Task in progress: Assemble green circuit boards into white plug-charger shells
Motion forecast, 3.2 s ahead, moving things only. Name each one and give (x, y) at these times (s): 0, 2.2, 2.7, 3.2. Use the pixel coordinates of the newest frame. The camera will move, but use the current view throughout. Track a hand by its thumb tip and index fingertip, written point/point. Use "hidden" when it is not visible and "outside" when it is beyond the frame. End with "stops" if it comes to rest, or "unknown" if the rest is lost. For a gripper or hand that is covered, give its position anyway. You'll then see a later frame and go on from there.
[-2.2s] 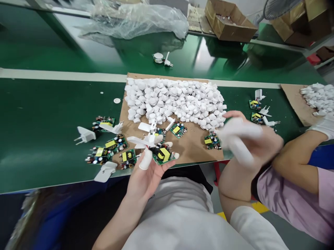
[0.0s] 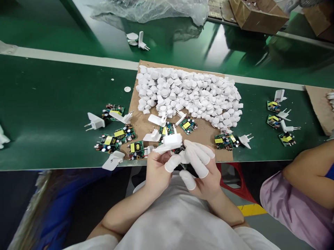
green circuit board with white plug: (180, 153) (182, 160) (183, 161) (181, 163)
small white pad: (184, 157) (179, 163) (184, 169) (180, 169)
left hand: (182, 155)/(178, 147) (181, 161)/(189, 158) (179, 161)/(186, 157) (175, 167)/(185, 160)
right hand: (184, 173)/(188, 149) (176, 173)/(185, 156) (186, 180)/(182, 160) (178, 188)/(180, 154)

